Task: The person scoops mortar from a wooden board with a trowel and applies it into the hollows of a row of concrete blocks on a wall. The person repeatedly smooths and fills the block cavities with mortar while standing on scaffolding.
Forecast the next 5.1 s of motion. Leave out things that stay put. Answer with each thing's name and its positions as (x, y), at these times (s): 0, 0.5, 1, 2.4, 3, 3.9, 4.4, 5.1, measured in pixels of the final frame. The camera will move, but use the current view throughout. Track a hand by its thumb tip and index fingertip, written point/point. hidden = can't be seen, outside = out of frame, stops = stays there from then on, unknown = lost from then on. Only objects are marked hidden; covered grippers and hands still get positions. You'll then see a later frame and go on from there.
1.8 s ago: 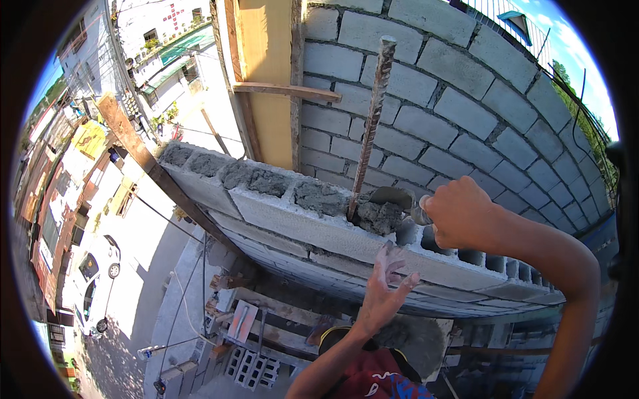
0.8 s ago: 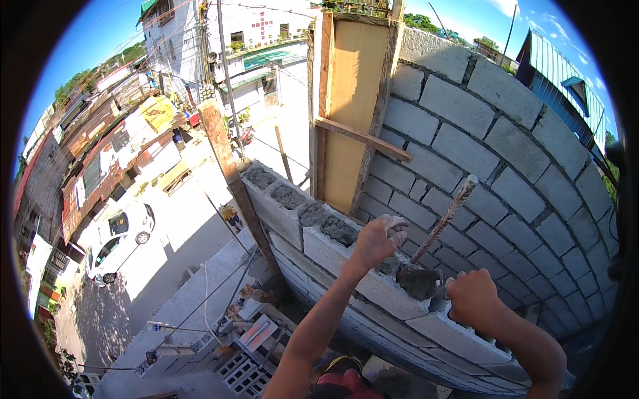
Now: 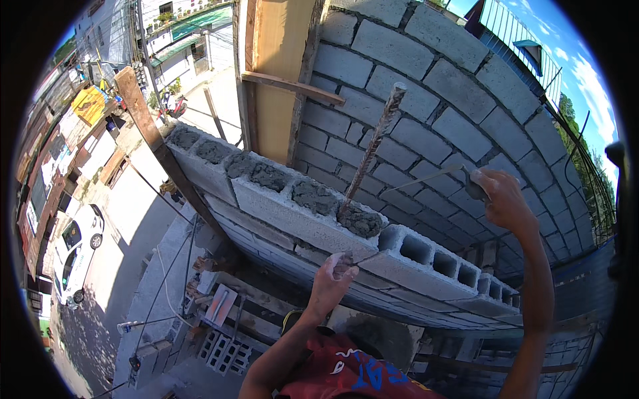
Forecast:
pointed metal trowel: (447, 173) (388, 204) (444, 270) (352, 351) (356, 352) (384, 373) (432, 333) (459, 246)
left hand: (361, 271)/(351, 253) (361, 274)/(348, 251) (373, 304)/(368, 289) (316, 347)/(313, 346) (321, 348)/(319, 347) (332, 351)/(335, 346) (321, 324)/(318, 316) (399, 291)/(394, 264)
right hand: (490, 200)/(475, 178) (417, 220)/(410, 212) (451, 310)/(459, 295) (340, 349)/(337, 350) (346, 350)/(339, 350) (367, 383)/(369, 382) (441, 364)/(442, 357) (488, 277)/(485, 257)

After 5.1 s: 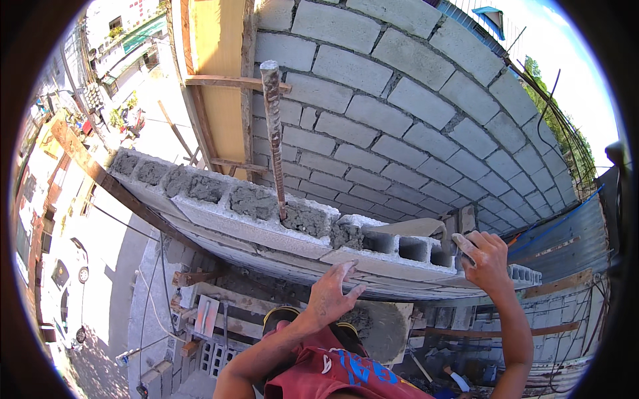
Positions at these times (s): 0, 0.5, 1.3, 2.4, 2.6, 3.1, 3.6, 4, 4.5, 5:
pointed metal trowel: (424, 229) (397, 219) (359, 216) (367, 212) (385, 207) (442, 286) (402, 258) (386, 356) (317, 343) (344, 340)
left hand: (363, 287)/(353, 259) (346, 283)/(329, 256) (343, 296)/(328, 260) (338, 292)/(325, 264) (321, 305)/(316, 287) (321, 320)/(318, 309) (283, 328)/(276, 323) (311, 350)/(303, 352) (299, 340)/(296, 332) (298, 335)/(296, 327)
right hand: (463, 260)/(455, 240) (438, 253)/(432, 234) (406, 201)/(397, 194) (399, 206)/(398, 204) (416, 221)/(414, 215) (446, 311)/(456, 296) (426, 274)/(431, 265) (384, 357)/(376, 362) (313, 342)/(302, 342) (343, 338)/(337, 340)

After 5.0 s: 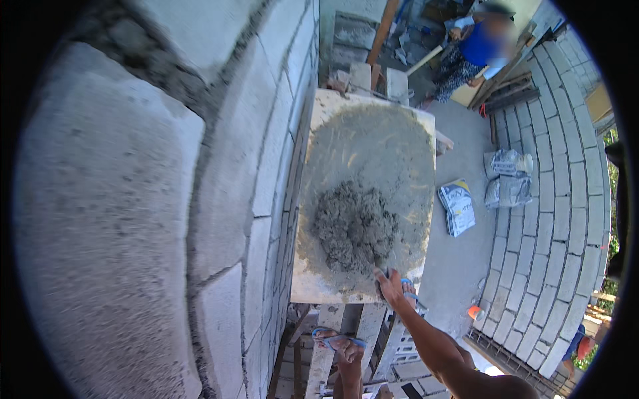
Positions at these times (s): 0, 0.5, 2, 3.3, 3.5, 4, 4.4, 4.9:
pointed metal trowel: (380, 261) (547, 331) hidden (468, 305) (450, 297) (430, 236) (405, 268) (420, 207)
left hand: (361, 350)/(349, 342) outside unknown
right hand: (376, 269)/(379, 277) (542, 367)/(539, 348) unknown

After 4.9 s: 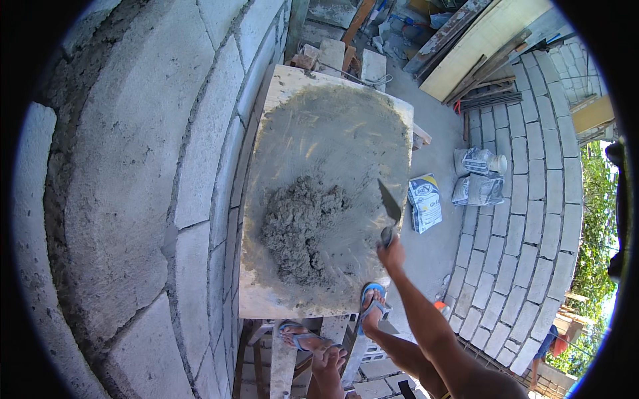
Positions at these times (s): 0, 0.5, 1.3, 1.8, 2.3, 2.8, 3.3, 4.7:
pointed metal trowel: (390, 209) (378, 224) (336, 222) (351, 282) (357, 317) (359, 261) hidden hidden
left hand: (337, 346)/(332, 341) (340, 339)/(335, 333) (348, 340)/(341, 333) (336, 343)/(323, 334) (323, 344)/(310, 340) (299, 332)/(287, 325) unknown
right hand: (374, 247)/(386, 241) (388, 252)/(385, 236) (367, 245)/(362, 232) (337, 317)/(348, 304) (349, 333)/(345, 339) (369, 307)/(369, 298) unknown

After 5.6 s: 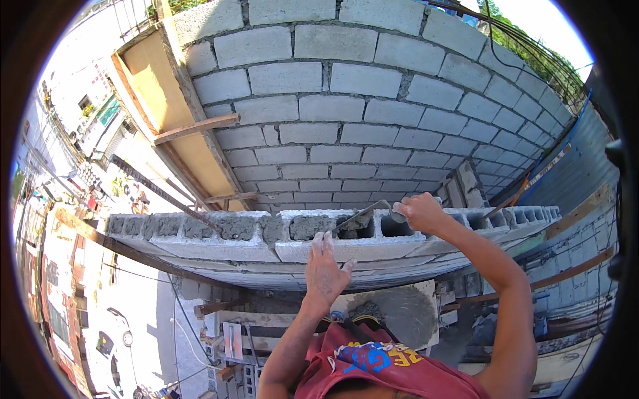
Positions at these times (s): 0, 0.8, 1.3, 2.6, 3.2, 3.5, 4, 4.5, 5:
pointed metal trowel: (371, 208) (395, 341) (356, 340) (368, 334) (367, 323) (380, 324) (405, 339) (384, 203) (363, 220)
left hand: (353, 263)/(331, 235) (338, 340)/(342, 327) (329, 355)/(326, 349) (335, 338)/(330, 333) (336, 334)/(329, 328) (342, 329)/(339, 324) (364, 352)/(372, 341) (405, 284)/(396, 263) (398, 292)/(391, 296)
right hand: (409, 215)/(401, 209) (376, 351)/(384, 353) (344, 346)/(353, 343) (354, 328)/(355, 333) (348, 328)/(349, 330) (363, 335)/(365, 335) (416, 356)/(415, 349) (430, 228)/(426, 210) (405, 242)/(403, 239)

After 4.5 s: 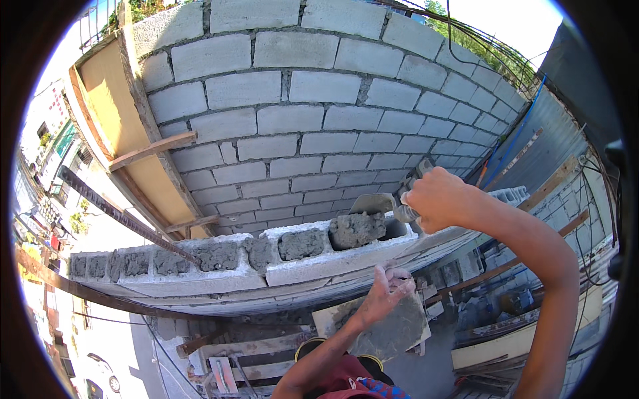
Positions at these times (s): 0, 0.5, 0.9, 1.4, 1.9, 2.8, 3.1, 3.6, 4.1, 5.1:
pointed metal trowel: (379, 205) (364, 227) (359, 199) (398, 262) (389, 259) (384, 348) (322, 332) (345, 330) (336, 346) (339, 340)
left hand: (413, 284)/(393, 266) (398, 294)/(391, 300) (329, 325)/(327, 324) (277, 391)/(281, 396) (282, 353)/(285, 354) (307, 371)/(302, 362) (309, 375)/(303, 358) (303, 370)/(299, 352) (299, 369)/(295, 352) (280, 358)/(272, 338)
right hand: (432, 224)/(423, 207) (411, 242)/(408, 239) (406, 260)/(391, 236) (438, 269)/(431, 276) (430, 272)/(417, 281) (378, 361)/(383, 363) (328, 348)/(328, 351) (332, 330)/(331, 331) (331, 358)/(330, 360) (351, 371)/(353, 373)

